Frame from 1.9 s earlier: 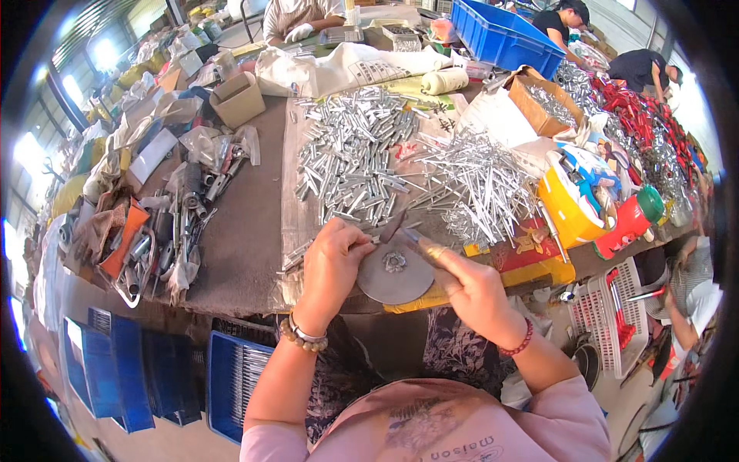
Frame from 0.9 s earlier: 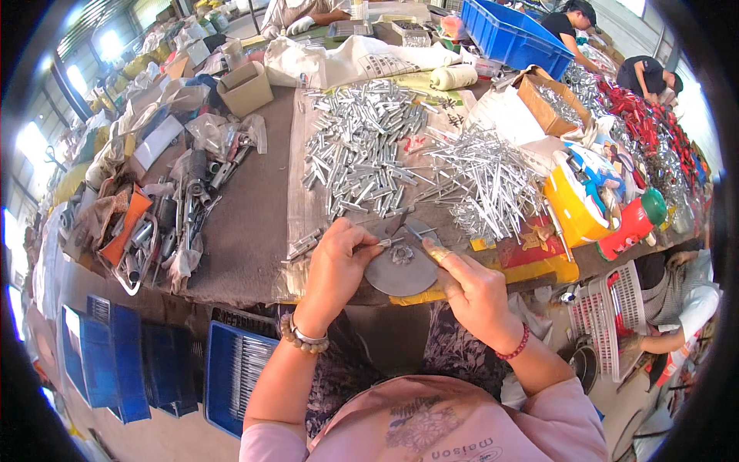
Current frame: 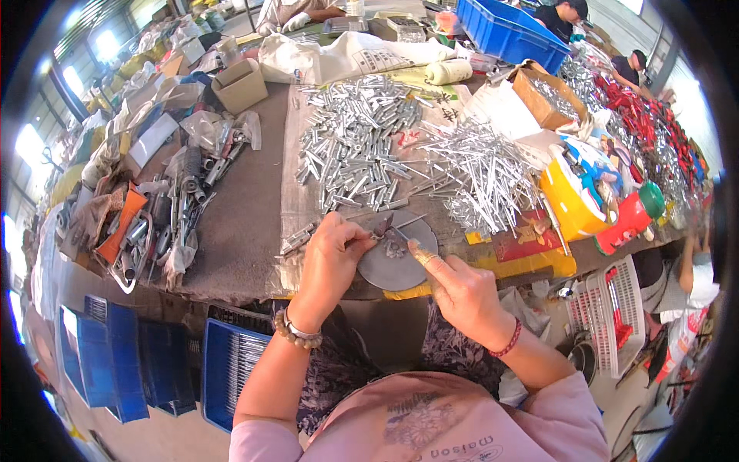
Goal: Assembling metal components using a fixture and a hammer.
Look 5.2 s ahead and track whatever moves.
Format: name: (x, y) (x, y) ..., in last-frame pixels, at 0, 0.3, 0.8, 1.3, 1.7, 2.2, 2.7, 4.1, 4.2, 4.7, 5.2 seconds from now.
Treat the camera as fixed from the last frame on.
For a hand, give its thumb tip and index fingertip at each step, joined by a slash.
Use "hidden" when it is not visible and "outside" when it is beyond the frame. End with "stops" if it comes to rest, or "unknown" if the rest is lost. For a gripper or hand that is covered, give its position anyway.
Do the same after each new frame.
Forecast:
small hammer with dark handle: (408, 243) (424, 224) (423, 223) (430, 230) (420, 246) (431, 250) stops
metal socket with hinged rod: (379, 236) (381, 235) (380, 236) (382, 240) (390, 282) (391, 287) (384, 288) (241, 335) (244, 334) (245, 339) hidden
left hand: (369, 246)/(363, 239) (368, 246)/(363, 238) (366, 246)/(361, 240) (367, 249)/(362, 243) (371, 284)/(372, 272) (370, 286)/(371, 274) (360, 291)/(356, 268) (242, 333)/(235, 331) (243, 332)/(237, 330) (216, 337)/(218, 336) (283, 258)/(277, 248)
right hand: (447, 273)/(430, 238) (444, 271)/(427, 233) (447, 269)/(426, 231) (444, 260)/(439, 222) (438, 260)/(437, 239) (439, 291)/(433, 280) (403, 327)/(405, 311) (424, 285)/(414, 271) (424, 285)/(415, 272) (420, 285)/(410, 274) (413, 299)/(405, 290)

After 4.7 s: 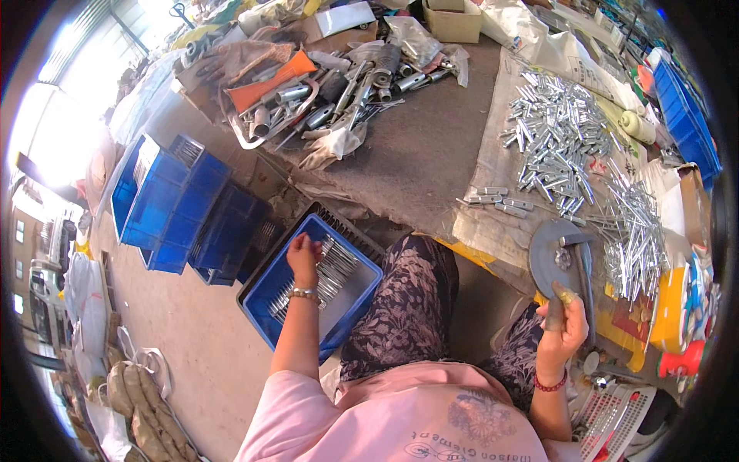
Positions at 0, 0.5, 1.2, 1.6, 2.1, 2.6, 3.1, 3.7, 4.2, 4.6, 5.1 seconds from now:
short metal socket: hidden (469, 200) (527, 237) (536, 269) (529, 267) (525, 266) (527, 268) (528, 269) stops
thin metal rod: hidden hidden (641, 250) (642, 258) (553, 283) (546, 279) (550, 280) (552, 281) (548, 279) stops
left hand: (306, 234)/(307, 233) (461, 204)/(463, 192) (514, 237)/(515, 229) (530, 273)/(530, 261) (519, 269)/(526, 260) (512, 267)/(523, 258) (518, 270)/(523, 262) stops
right hand: (553, 302)/(551, 288) (548, 313)/(547, 301) (620, 277)/(627, 264) (618, 284)/(626, 261) (563, 298)/(568, 301) (564, 295)/(566, 295) (612, 280)/(612, 276) (600, 279)/(600, 277) (563, 276)/(562, 269) (548, 278)/(553, 271) (559, 285)/(562, 270)

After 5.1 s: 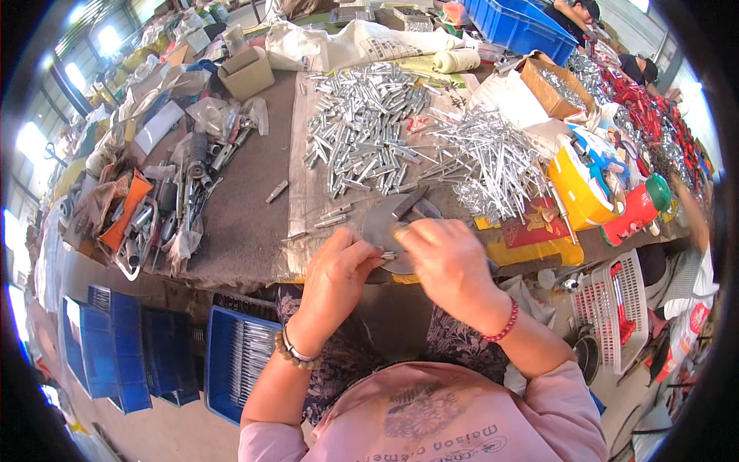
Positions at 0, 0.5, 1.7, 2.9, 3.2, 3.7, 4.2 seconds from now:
small hammer with dark handle: (430, 213) (444, 252) (445, 224) stops
short metal socket: (386, 255) (385, 254) (384, 255) (247, 311) (244, 326) (242, 319) hidden
thin metal rod: (400, 255) (410, 251) (410, 253) (260, 322) (260, 329) (261, 323) hidden
left hand: (377, 262)/(373, 255) (377, 262)/(373, 253) (376, 262)/(373, 250) (257, 321)/(242, 312) (249, 332)/(239, 330) (237, 319)/(233, 323) (247, 202)/(245, 198)
right hand: (414, 254)/(406, 240) (462, 270)/(452, 240) (442, 260)/(440, 250) (429, 264)/(424, 248) (427, 267)/(423, 253) (426, 266)/(421, 255) (420, 277)/(409, 267)

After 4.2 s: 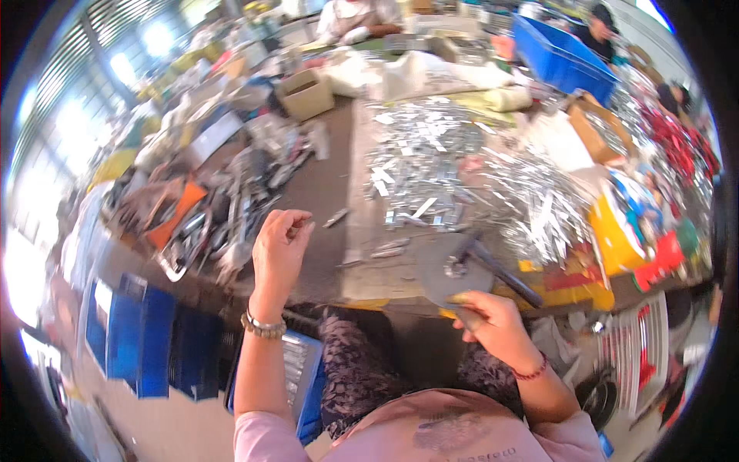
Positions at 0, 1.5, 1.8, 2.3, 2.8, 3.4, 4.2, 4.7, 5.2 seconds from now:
small hammer with dark handle: (500, 273) (500, 273) (500, 273) (500, 273) (500, 273) (500, 273) (500, 273) (500, 273) (483, 288)
short metal socket: (336, 217) (431, 288) stops
left hand: (301, 225)/(299, 220) (422, 294)/(421, 284) stops
right hand: (459, 310)/(450, 300) (468, 297)/(474, 294) (469, 295)/(476, 294) (465, 299)/(465, 293) (523, 257)/(524, 257) (503, 260)/(505, 254) (448, 290)/(448, 280) (472, 287)/(468, 269) (496, 310)/(480, 283)

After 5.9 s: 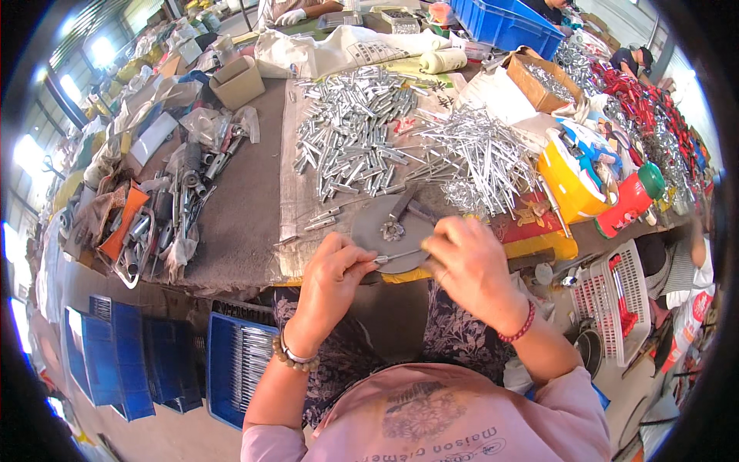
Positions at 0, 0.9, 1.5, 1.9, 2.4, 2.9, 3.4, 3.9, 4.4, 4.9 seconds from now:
short metal socket: (380, 260) (354, 271) (244, 330) (246, 326) hidden hidden hidden hidden hidden hidden
thin metal rod: (405, 254) (376, 306) (261, 332) (264, 329) hidden hidden hidden hidden hidden hidden
short metal socket: hidden hidden hidden hidden hidden (324, 214) (370, 249) stops
thin metal rod: hidden hidden hidden hidden hidden hidden hidden hidden (486, 183) (398, 254)
left hand: (371, 266)/(369, 255) (356, 290)/(334, 264) (252, 334)/(242, 335) (247, 329)/(238, 333) (223, 266)/(221, 264) (322, 230)/(317, 221) (365, 253)/(359, 245) (367, 258)/(363, 248) stops
right hand: (438, 262)/(431, 247) (393, 326)/(391, 305) (418, 260)/(415, 238) (422, 260)/(417, 240) (416, 272)/(405, 255) (412, 286)/(404, 268) (492, 218)/(494, 205) (501, 214)/(504, 207) (485, 225)/(485, 206) (419, 258)/(419, 256)

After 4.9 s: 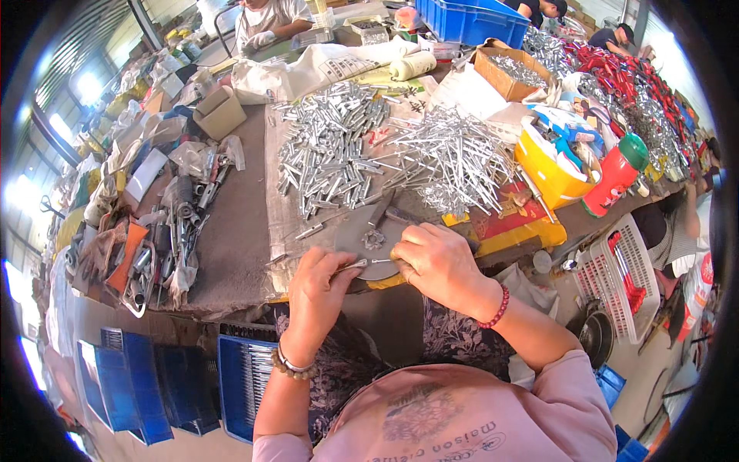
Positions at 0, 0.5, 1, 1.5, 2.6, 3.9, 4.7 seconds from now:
small hammer with dark handle: (408, 218) (408, 218) (408, 218) (408, 218) (408, 218) (410, 240) (422, 238)
thin metal rod: (382, 261) (378, 262) (393, 259) (393, 260) (375, 267) (391, 255) (382, 299)
left hand: (355, 271)/(351, 262) (352, 271)/(350, 263) (351, 275)/(351, 266) (354, 273)/(352, 265) (355, 273)/(352, 267) (356, 273)/(352, 265) (357, 288)/(336, 259)
right hand: (403, 263)/(402, 260) (401, 260)/(397, 257) (429, 226)/(421, 220) (437, 205)/(435, 198) (380, 263)/(376, 258) (422, 254)/(402, 233) (390, 323)/(392, 310)

